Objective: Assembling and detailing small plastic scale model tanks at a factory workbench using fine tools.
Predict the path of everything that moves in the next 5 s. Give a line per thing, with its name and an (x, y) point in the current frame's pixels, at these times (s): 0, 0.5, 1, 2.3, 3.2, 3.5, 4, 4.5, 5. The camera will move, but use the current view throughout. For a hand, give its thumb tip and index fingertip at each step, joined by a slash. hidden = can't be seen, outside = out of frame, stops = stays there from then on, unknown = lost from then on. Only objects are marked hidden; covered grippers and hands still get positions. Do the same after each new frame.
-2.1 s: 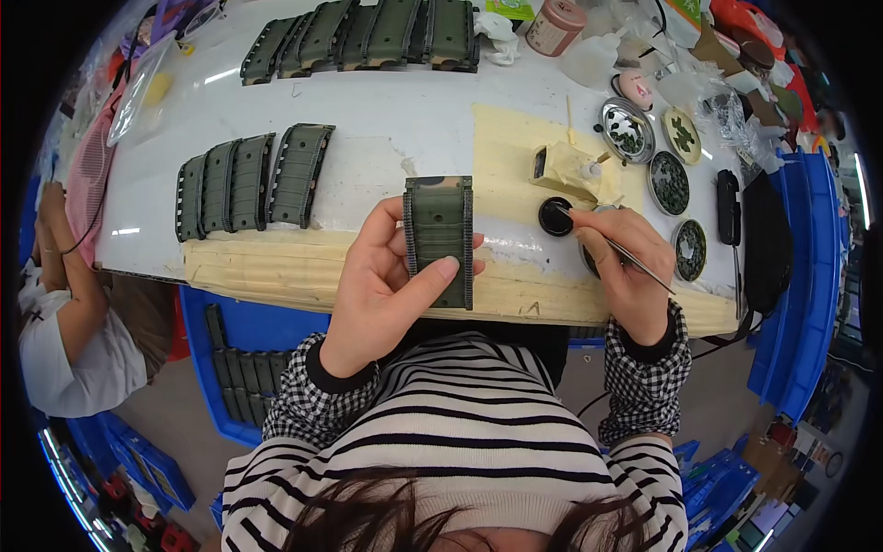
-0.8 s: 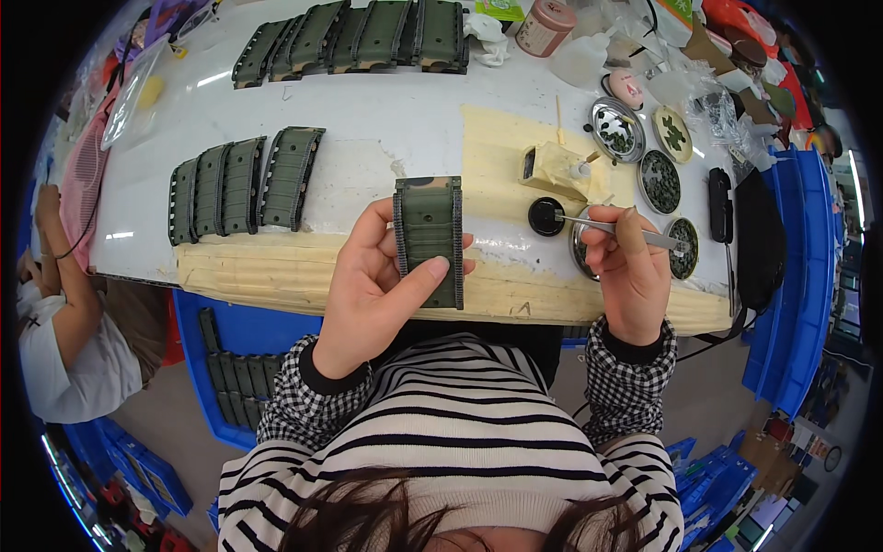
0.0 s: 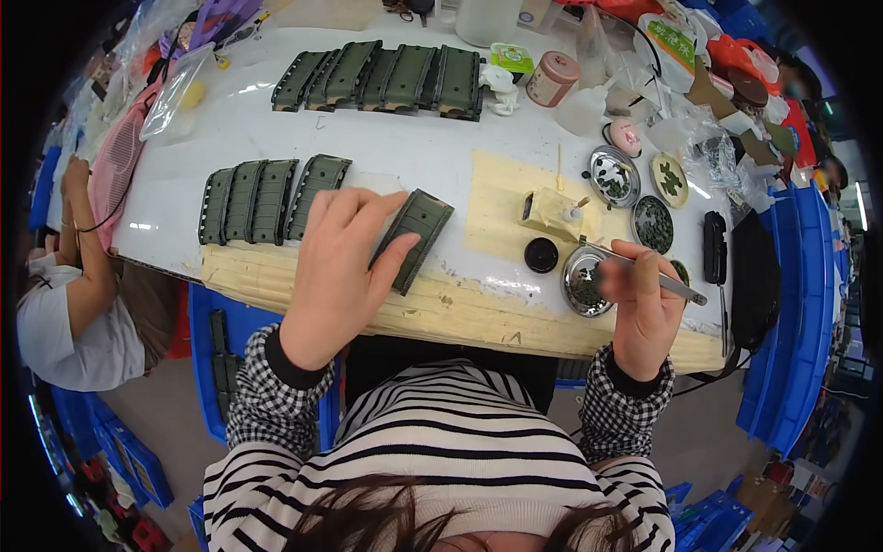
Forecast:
metal tweezers: (646, 272) (661, 254) (609, 277) (604, 284) (593, 305) (585, 305) (570, 310) (577, 333) (540, 357)
crumpled white tissue: (499, 88) (517, 142) (538, 222) (452, 238) (483, 267) (483, 278) (492, 280) stops
small square green plastic part: (582, 240) (601, 208) hidden (535, 246) (524, 293) (516, 294) (502, 320) (493, 328) (455, 306)
left hand: (403, 235)/(403, 195) (488, 85)/(492, 82) (508, 221)/(508, 200) (440, 242)/(445, 216) (460, 268)/(474, 250) (447, 299)/(468, 280) (483, 325)/(506, 311) (478, 337)/(488, 319) (442, 313)/(450, 295)
right hand: (647, 254)/(615, 243) (669, 236)/(632, 218) (596, 255)/(560, 231) (619, 269)/(572, 255) (601, 289)/(562, 291) (591, 289)/(554, 292) (578, 289)/(534, 304) (543, 335)/(540, 321) (517, 322)/(515, 298)

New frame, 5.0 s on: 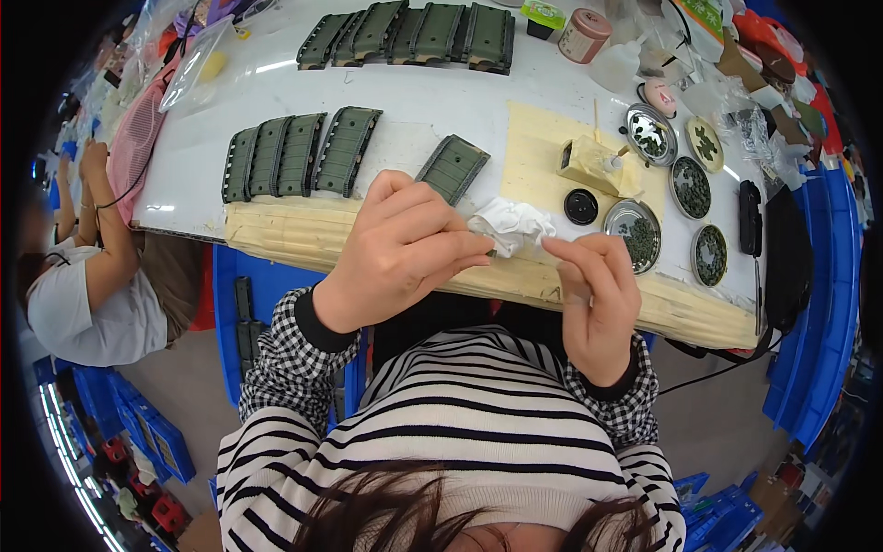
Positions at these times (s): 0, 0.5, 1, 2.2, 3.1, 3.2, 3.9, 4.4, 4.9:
metal tweezers: (582, 310) (539, 335) (536, 352) (516, 310) (593, 292) (584, 296) (589, 300) (600, 309) (592, 340)
crumpled white tissue: (512, 225) (487, 242) (500, 276) (498, 250) (524, 247) stops
small square green plastic part: (491, 254) hidden hidden (476, 250) hidden hidden hidden (515, 261) (510, 263)
left hand: (478, 263)/(486, 242) (455, 259)/(455, 247) (478, 286)/(478, 277) (461, 262)/(462, 239) (512, 277)/(521, 277) (512, 280)/(521, 279) (514, 248)/(506, 229) (489, 255)/(453, 200) (487, 249)/(457, 188)
right hand: (555, 275)/(554, 248) (503, 263)/(502, 236) (499, 282)/(509, 267) (522, 275)/(514, 236) (545, 283)/(558, 280) (539, 286)/(553, 289) (542, 279)/(569, 295) (544, 320)/(577, 261) (546, 340)/(553, 297)

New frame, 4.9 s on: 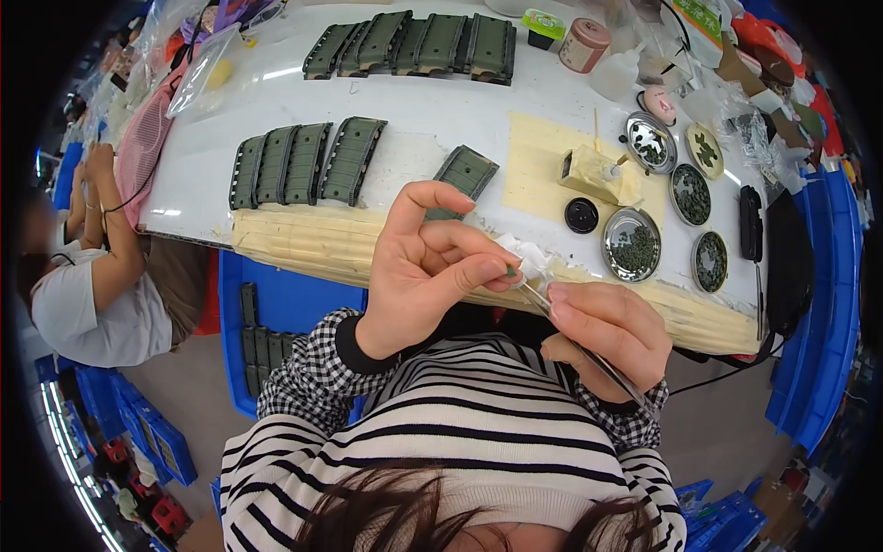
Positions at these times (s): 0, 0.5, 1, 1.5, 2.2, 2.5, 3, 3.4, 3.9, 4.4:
metal tweezers: (590, 346) (604, 318) (607, 324) (595, 324) (645, 298) (634, 292) (612, 321) (603, 332) (627, 340) (537, 300)
crumpled white tissue: (524, 258) (524, 258) (524, 258) (547, 267) (504, 264) (516, 252) (503, 261) stops
small square green plastic part: (510, 272) (513, 236) (515, 207) stops
left hand: (488, 258)/(459, 199) (510, 214)/(514, 182) (502, 242)/(507, 213) (515, 280)/(523, 263) (487, 274)/(485, 268) (503, 280)/(504, 265) (524, 284)/(534, 273) (523, 279)/(533, 270) (505, 255)/(524, 244) (541, 289)/(566, 316)
right hand: (546, 347)/(552, 305) (563, 309)/(581, 275) (562, 313)/(581, 279) (547, 316)/(561, 286) (618, 292)/(616, 274) (606, 291)/(601, 269) (572, 318)/(580, 287) (561, 325)/(573, 296) (605, 341)/(608, 298) (588, 354)/(662, 264)

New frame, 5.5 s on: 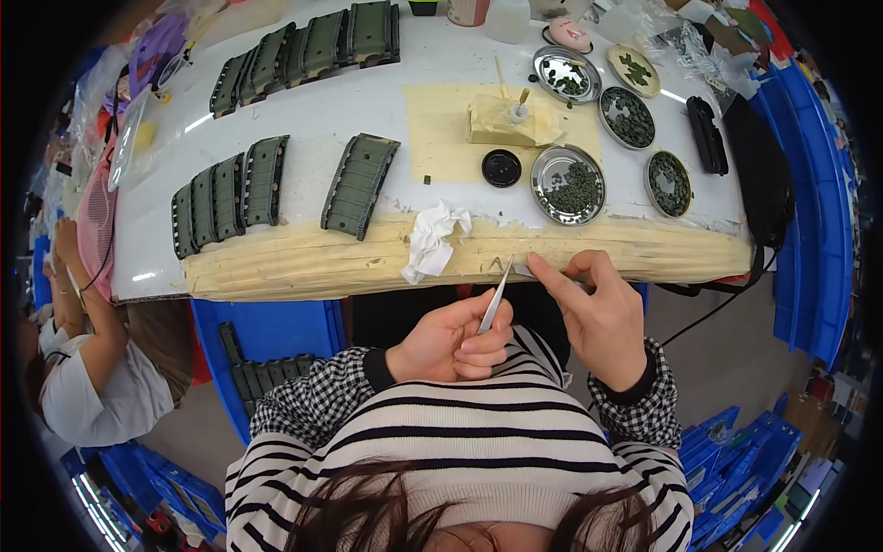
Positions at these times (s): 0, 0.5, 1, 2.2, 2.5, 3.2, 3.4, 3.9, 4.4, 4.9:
metal tweezers: (494, 304) (498, 303) (500, 302) (499, 312) (481, 311) (492, 312) (485, 323) (481, 328) (492, 330) (509, 332)
metal scalpel: (555, 276) (563, 272) (554, 275) (564, 276) (557, 285) (548, 286) (551, 277) (545, 289) (732, 222) (729, 206)
left hand: (490, 292)/(495, 326) (491, 296)/(505, 325) (493, 302)/(505, 325) (492, 302)/(512, 321) (486, 290)/(501, 317) (493, 283)/(496, 323) (495, 277)/(493, 321) (492, 276)/(488, 319) (507, 299)/(530, 335) (492, 231)/(519, 256)
right hand: (569, 296)/(539, 259) (572, 291)/(550, 254) (566, 296)/(543, 256) (570, 296)/(551, 258) (565, 301)/(542, 264) (561, 301)/(532, 266) (566, 295)/(539, 254) (559, 305)/(527, 268) (730, 227)/(736, 204) (524, 311)/(497, 316)

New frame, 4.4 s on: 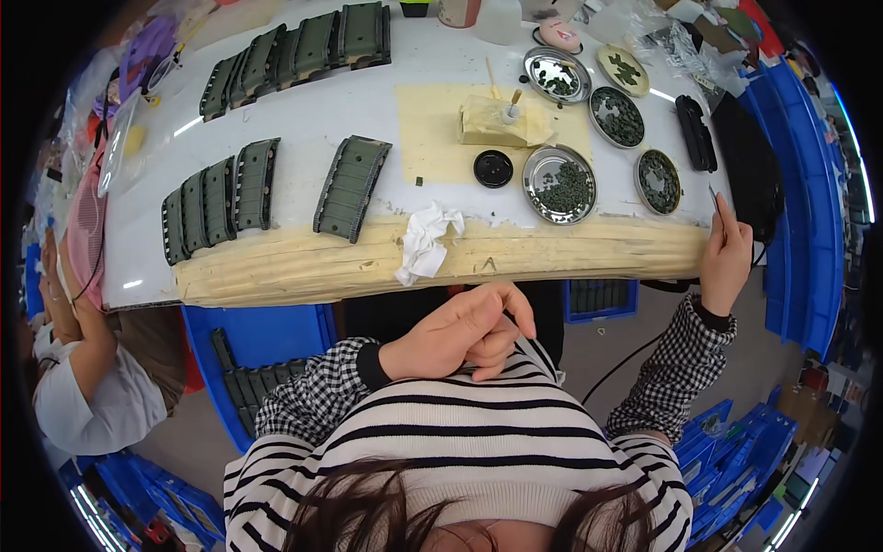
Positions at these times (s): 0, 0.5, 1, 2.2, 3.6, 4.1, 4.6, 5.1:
green camouflage model tank hull: (350, 189) (350, 189) (350, 189) (330, 225) (429, 237) (450, 246) stops
metal tweezers: (484, 331) (500, 333) (690, 227) hidden (551, 273) (537, 263) (525, 279) (522, 290)
left hand: (497, 300)/(522, 335) (480, 233)/(508, 257) (356, 202)/(308, 150) (315, 221)/(317, 176) (443, 253)/(448, 249) (456, 263)/(428, 171) (455, 265)/(434, 173) (458, 252)/(434, 166)
right hand: (718, 219)/(723, 195) (515, 311)/(488, 317) (699, 196)/(670, 157) (622, 115)/(623, 107) (469, 257)/(470, 241) (494, 206)/(494, 187) (507, 213)/(490, 185) (498, 219)/(486, 185)

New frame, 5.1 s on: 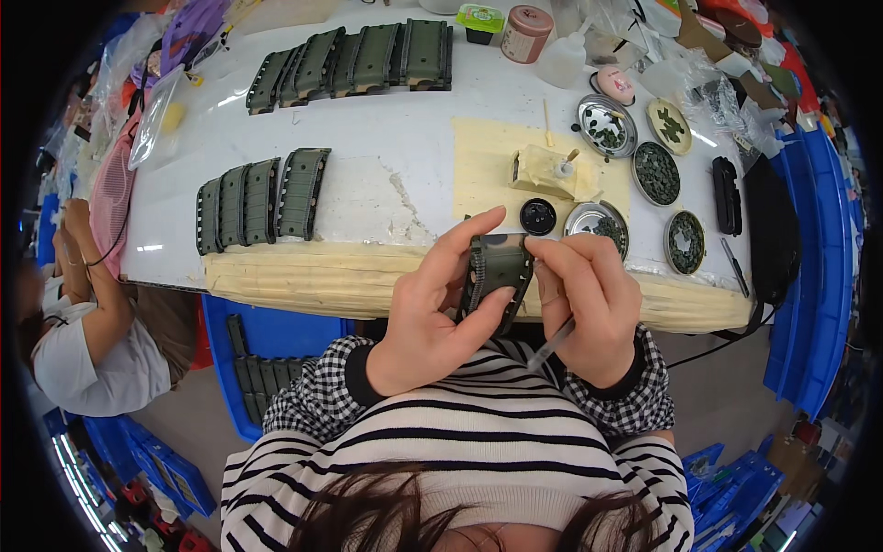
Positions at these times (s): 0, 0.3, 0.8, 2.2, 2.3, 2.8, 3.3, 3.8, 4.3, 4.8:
green camouflage model tank hull: (495, 279) (484, 279) (478, 286) (480, 297) (475, 297) (472, 294) (469, 286) (473, 292) (474, 285) (471, 283)
metal tweezers: (555, 341) (693, 300) hidden (587, 341) (574, 346) (549, 373) (560, 333) (538, 344) (541, 358) (602, 184)
left hand: (502, 295)/(493, 212) (490, 293)/(479, 204) (492, 294)/(483, 215) (487, 294)/(506, 287) (482, 290)/(498, 292) (478, 293)/(493, 291) (478, 299)/(441, 188) (480, 305)/(478, 215) (485, 303)/(481, 213) (464, 245)/(498, 220)
right hand: (543, 271)/(540, 241) (663, 241)/(671, 228) (683, 245)/(689, 239) (506, 305)/(511, 288) (505, 301)/(508, 287) (505, 308)/(508, 290) (508, 268)/(512, 252) (505, 265)/(505, 248) (500, 288)/(492, 252) (581, 164)/(581, 143)

